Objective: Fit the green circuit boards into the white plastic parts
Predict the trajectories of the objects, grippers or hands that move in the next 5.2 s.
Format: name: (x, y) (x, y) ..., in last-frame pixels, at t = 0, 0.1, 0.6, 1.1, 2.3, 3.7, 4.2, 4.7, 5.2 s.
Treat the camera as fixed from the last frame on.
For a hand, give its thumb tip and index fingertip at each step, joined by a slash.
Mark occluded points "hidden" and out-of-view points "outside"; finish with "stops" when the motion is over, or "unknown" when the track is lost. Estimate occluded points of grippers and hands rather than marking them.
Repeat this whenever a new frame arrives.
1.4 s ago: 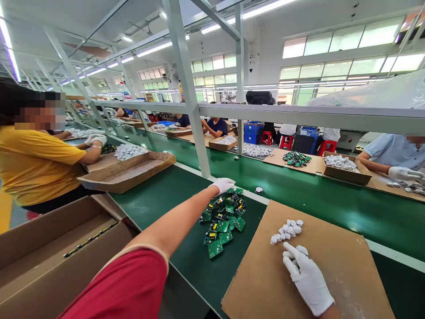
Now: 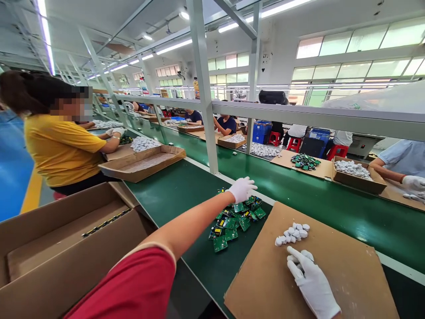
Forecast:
green circuit board: hidden hidden (287, 216) (302, 255) (300, 253) (298, 244) (300, 250) (303, 250) (302, 257)
right hand: (291, 263)/(288, 249) (292, 263)/(288, 250) (322, 253)/(319, 243) (316, 259)/(313, 255) (321, 274)/(323, 257) outside outside outside (350, 253)/(335, 247)

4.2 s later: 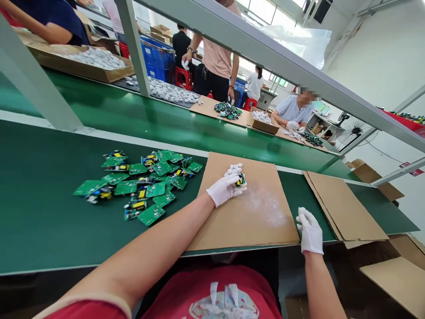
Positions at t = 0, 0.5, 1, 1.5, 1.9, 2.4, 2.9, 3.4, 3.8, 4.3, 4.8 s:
left hand: (241, 177)/(243, 174) (244, 179)/(245, 178) (247, 181)/(246, 182) (246, 180)/(247, 182) (246, 180)/(246, 182) (248, 181)/(247, 181) (248, 181)/(245, 178) (248, 181)/(244, 177) (247, 180)/(248, 178) (248, 179)/(249, 179) (252, 181)/(252, 184)
right hand: (301, 212)/(299, 208) (280, 209)/(279, 206) (269, 168)/(260, 170) (261, 176)/(257, 177) (257, 179)/(255, 178) (259, 179)/(255, 181) (255, 179)/(256, 179) (257, 180)/(255, 177) (250, 186)/(250, 182) (248, 186)/(247, 177) (247, 187)/(245, 181)

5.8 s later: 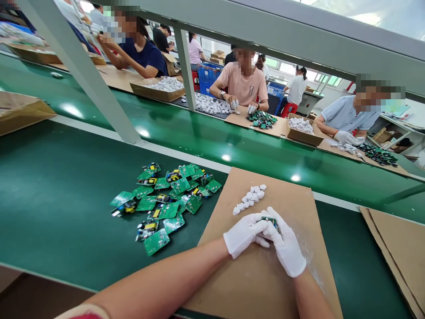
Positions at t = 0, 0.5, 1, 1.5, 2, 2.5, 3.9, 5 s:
green circuit board: (270, 222) (264, 220) (266, 222) (269, 225) (269, 225) (271, 226) (273, 226) (265, 230)
left hand: (274, 226)/(275, 230) (270, 223)/(275, 224) (276, 229)/(277, 229) (272, 228)/(275, 230) (270, 228)/(276, 226) (274, 230)/(281, 222) (274, 223)/(276, 232) (274, 228)/(276, 238)
right hand: (268, 227)/(269, 209) (270, 228)/(265, 222) (270, 225)/(273, 206) (278, 222)/(270, 211) (268, 230)/(269, 212) (278, 222)/(274, 206) (265, 226)/(267, 210) (267, 225)/(265, 213)

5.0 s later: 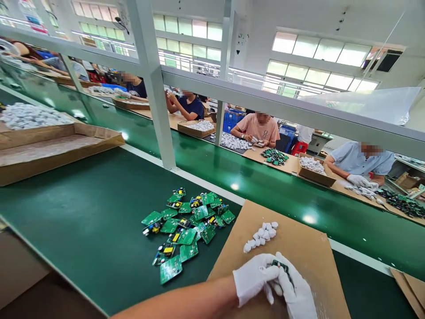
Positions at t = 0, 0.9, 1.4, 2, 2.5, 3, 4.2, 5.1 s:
green circuit board: (281, 269) (284, 270) (289, 245) (256, 194) (217, 193) stops
white plastic part: hidden hidden (294, 248) (257, 192) (217, 190) stops
green circuit board: hidden hidden hidden hidden hidden hidden (270, 265) (271, 298)
left hand: (288, 272)/(290, 288) (283, 267)/(284, 278) (284, 249)/(282, 246) (254, 194)/(250, 190) (230, 223)/(232, 210) (193, 199)/(196, 193) (280, 275)/(279, 265) (283, 294)/(289, 290)
right hand: (280, 270)/(277, 255) (275, 276)/(277, 253) (293, 270)/(297, 248) (290, 270)/(287, 250) (284, 272)/(283, 252) (280, 271)/(280, 252) (301, 265)/(300, 249) outside

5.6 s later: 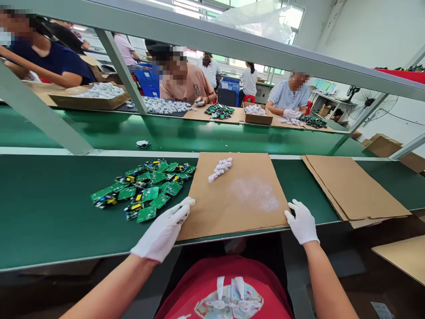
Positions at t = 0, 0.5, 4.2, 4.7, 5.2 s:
green circuit board: (205, 202) (173, 222) (232, 153) (222, 165) (189, 204)
brown cardboard sheet: (235, 193) (238, 193) (273, 191) (272, 190) (249, 195)
left hand: (192, 203)/(195, 199) (183, 211)/(184, 206) (238, 154)/(233, 152) (227, 172)/(222, 166) (192, 208)/(191, 200)

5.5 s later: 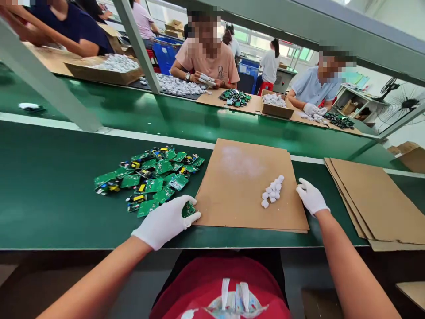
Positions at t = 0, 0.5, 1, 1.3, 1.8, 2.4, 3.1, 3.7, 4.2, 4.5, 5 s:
green circuit board: (189, 210) (185, 200) (187, 204) (188, 215) (233, 185) (240, 201) (230, 203) (232, 195) (230, 191) (235, 194) (245, 192)
brown cardboard sheet: (251, 183) (246, 178) (250, 184) (253, 189) (248, 189) (248, 189) (247, 198) (243, 187) stops
pile of white plastic parts: (273, 191) (273, 191) (273, 191) (273, 191) (269, 200) (265, 185) (262, 174) stops
left hand: (198, 212)/(194, 205) (201, 209)/(196, 194) (200, 209)/(196, 195) (197, 222)/(196, 203) (246, 191)/(247, 186) (242, 213)/(256, 212) (228, 222)/(244, 208) (236, 209)/(246, 204) (236, 199)/(244, 198) (245, 206)/(249, 201) (253, 200)/(258, 195)
right hand: (299, 188)/(300, 179) (296, 189)/(296, 187) (295, 193)/(297, 196) (296, 192)/(295, 194) (271, 220)/(265, 189) unknown

